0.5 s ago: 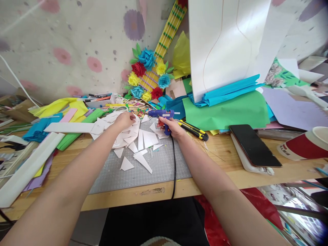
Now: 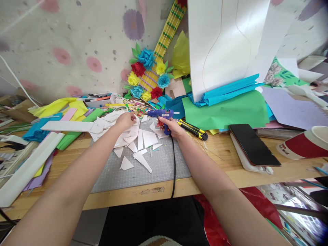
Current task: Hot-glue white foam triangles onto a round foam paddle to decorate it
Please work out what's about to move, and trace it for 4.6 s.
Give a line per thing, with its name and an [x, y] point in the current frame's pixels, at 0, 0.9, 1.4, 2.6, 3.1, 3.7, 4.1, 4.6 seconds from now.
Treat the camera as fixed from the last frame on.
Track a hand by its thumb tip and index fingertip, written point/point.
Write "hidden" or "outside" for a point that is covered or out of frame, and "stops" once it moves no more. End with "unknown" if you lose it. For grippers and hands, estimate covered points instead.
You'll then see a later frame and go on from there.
blue hot glue gun: [162, 115] [163, 114] [163, 114] [166, 113] [167, 112] [165, 112] [167, 111] [152, 124]
narrow white foam strip: [140, 139] [140, 139] [140, 139] [141, 139] [147, 127] [147, 119] [132, 124] [130, 129]
wide white foam wedge: [150, 139] [150, 139] [150, 139] [150, 139] [152, 137] [164, 130] [158, 135] [158, 135]
left hand: [135, 122]/[136, 121] [129, 121]/[131, 118] [134, 123]/[136, 121] [144, 151]/[147, 130] [151, 129]/[146, 117] [138, 111]/[149, 113] [131, 126]/[133, 119] [124, 133]/[129, 121]
right hand: [158, 117]/[158, 122] [159, 116]/[159, 122] [159, 116]/[159, 122] [161, 113]/[161, 120] [161, 113]/[162, 119] [156, 120]/[159, 116] [159, 114]/[162, 117] [151, 129]/[153, 135]

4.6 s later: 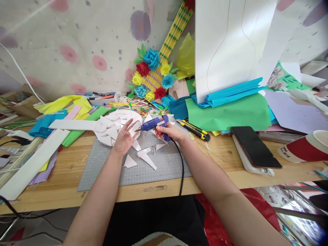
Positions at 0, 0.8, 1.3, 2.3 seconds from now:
blue hot glue gun: [156, 124] [157, 121] [159, 120] [164, 116]
narrow white foam strip: [134, 128] [134, 130] [132, 130] [133, 113]
left hand: [129, 131]/[134, 120] [129, 134]/[134, 120] [122, 133]/[134, 120] [139, 117]/[130, 103]
right hand: [155, 128]/[157, 134] [154, 126]/[160, 131] [156, 123]/[162, 130] [161, 118]/[161, 125]

